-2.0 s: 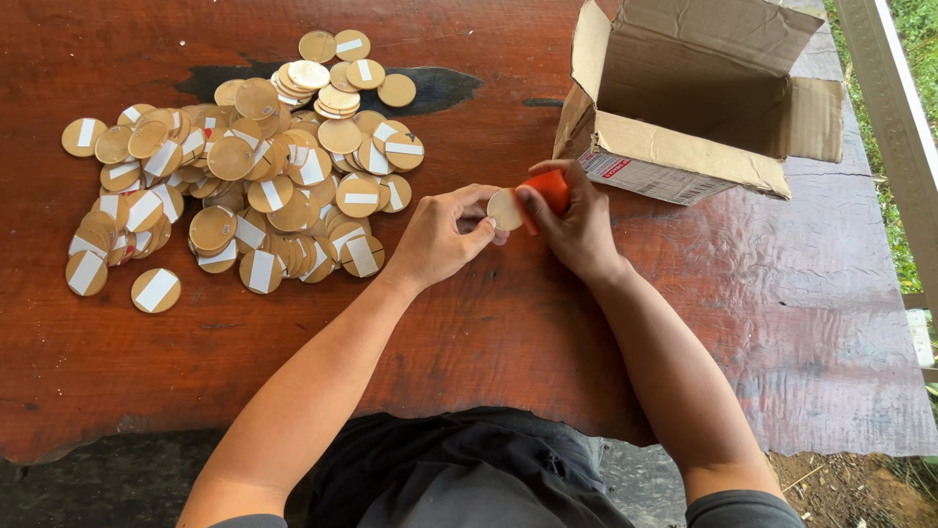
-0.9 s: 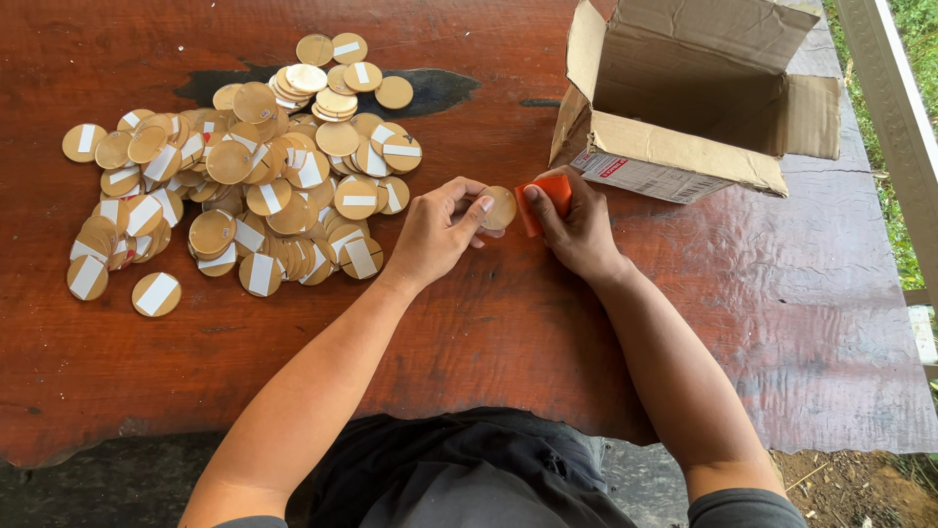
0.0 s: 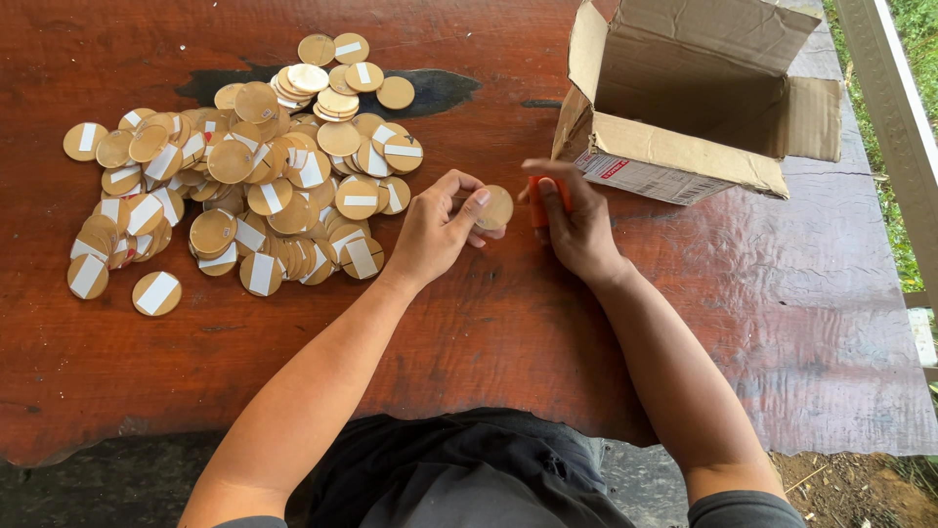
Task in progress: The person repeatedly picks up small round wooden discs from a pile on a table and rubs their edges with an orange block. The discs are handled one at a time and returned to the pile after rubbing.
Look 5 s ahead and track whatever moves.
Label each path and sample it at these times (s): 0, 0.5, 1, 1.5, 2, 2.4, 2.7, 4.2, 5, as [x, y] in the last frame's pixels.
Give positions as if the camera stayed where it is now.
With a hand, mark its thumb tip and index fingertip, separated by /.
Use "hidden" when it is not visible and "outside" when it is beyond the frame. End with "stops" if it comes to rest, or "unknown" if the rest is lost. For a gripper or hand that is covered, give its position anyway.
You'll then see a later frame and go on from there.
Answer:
orange sanding block: [545, 198] [537, 211] [545, 214] [546, 216] [543, 215] [552, 215] [553, 222] [546, 215] [552, 211]
round wooden disc: [492, 207] [496, 204] [490, 212] [502, 215] [464, 165] [668, 59] [673, 86] hidden hidden
round wooden disc: [337, 138] [337, 138] [337, 138] [337, 138] [337, 138] [337, 138] [337, 138] [465, 170] [496, 196]
left hand: [489, 194]/[490, 198] [484, 190]/[491, 189] [486, 194]/[496, 202] [508, 225]/[502, 214] [468, 171]/[474, 161] [675, 25]/[671, 34] [677, 62]/[673, 79] [450, 182]/[450, 169] [486, 198]/[487, 192]
right hand: [543, 181]/[529, 160] [500, 227]/[516, 188] [513, 212]/[510, 204] [518, 210]/[509, 212] [514, 215]/[512, 211] [525, 207]/[529, 229] [538, 220]/[541, 234] [520, 206]/[517, 231] [532, 200]/[519, 202]

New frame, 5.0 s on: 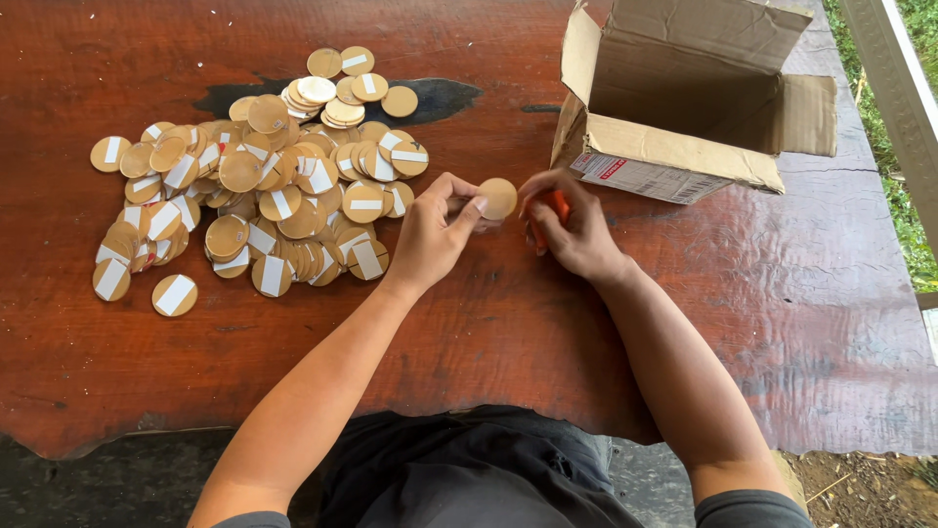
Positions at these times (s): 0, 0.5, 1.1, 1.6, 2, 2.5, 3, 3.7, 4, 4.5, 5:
orange sanding block: [550, 211] [531, 206] [532, 208] [531, 207] [525, 210] [527, 207] [525, 201] [524, 204] [523, 204] [530, 200] [531, 200]
left hand: [485, 199]/[487, 194] [493, 210]/[486, 199] [504, 210]/[499, 193] [507, 218]/[509, 208] [496, 205]/[502, 201] [498, 214]/[506, 215] [502, 211]/[501, 207] [505, 217]/[501, 211] [499, 220]/[497, 215] [495, 208]/[495, 216] [487, 202]/[489, 213]
right hand: [531, 201]/[518, 203] [514, 205]/[513, 187] [510, 211]/[517, 196] [513, 207]/[512, 195] [509, 215]/[509, 167] [508, 208]/[506, 177] [514, 200]/[517, 210] [515, 209]/[527, 206] [509, 215]/[520, 202] [515, 206]/[521, 198] [513, 205]/[524, 195]

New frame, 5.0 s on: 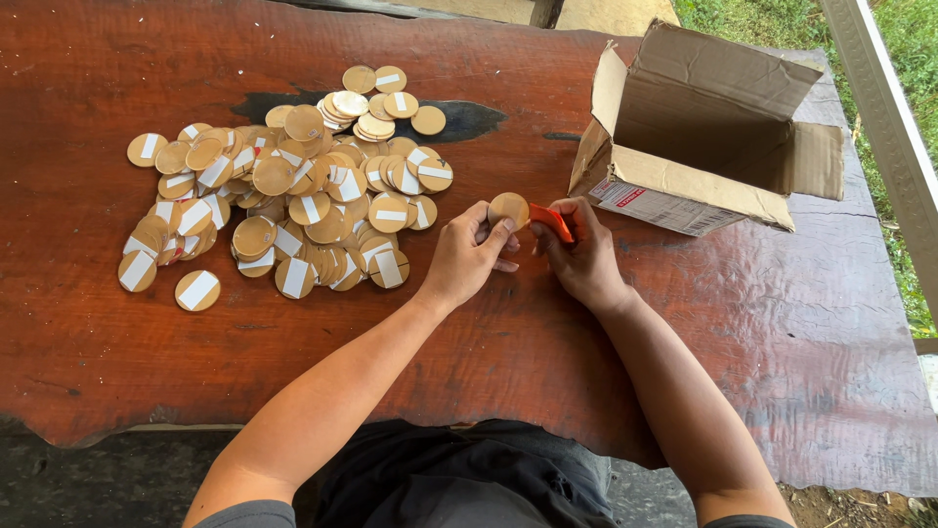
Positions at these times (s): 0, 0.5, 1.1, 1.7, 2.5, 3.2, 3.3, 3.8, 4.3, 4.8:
round wooden disc: [507, 211] [516, 218] [515, 216] [516, 218] [513, 219] [519, 237] [513, 231] [519, 238] [521, 236] [517, 224]
left hand: [510, 221]/[510, 231] [517, 224]/[516, 240] [516, 225]/[518, 240] [512, 226]/[519, 235] [509, 222]/[521, 223] [522, 236]/[525, 244] [517, 228]/[523, 238] [520, 234]/[528, 241] [519, 233]/[529, 240] [506, 219]/[514, 233]
right hand: [534, 226]/[544, 217] [531, 228]/[537, 228] [526, 236]/[529, 206] [530, 231]/[531, 207] [526, 235]/[524, 204] [537, 224]/[530, 201] [532, 226]/[527, 203] [538, 223]/[531, 206] [538, 223]/[533, 206] [529, 231]/[529, 223]

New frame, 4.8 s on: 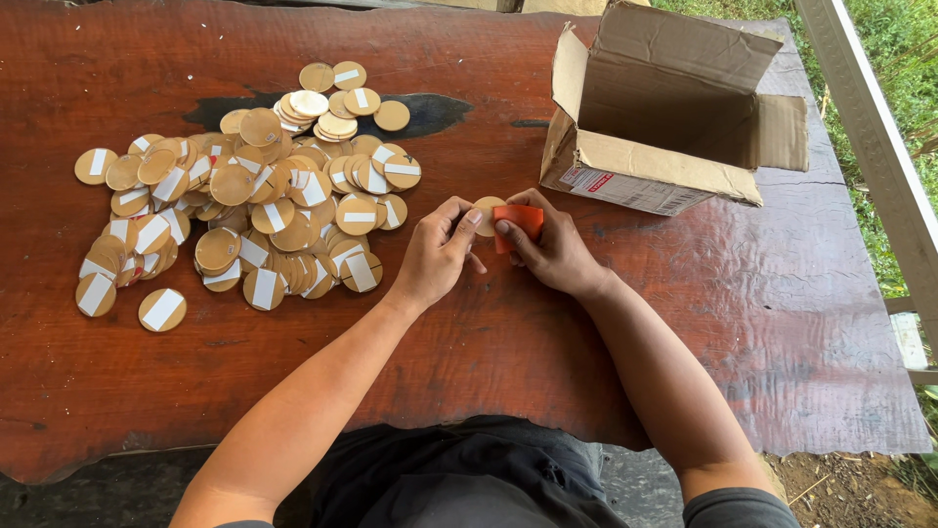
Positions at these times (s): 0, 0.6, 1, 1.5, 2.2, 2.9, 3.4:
left hand: [476, 212]/[486, 225] [487, 217]/[491, 224] [476, 212]/[489, 216] [484, 227]/[494, 205] [481, 226]/[489, 208] stops

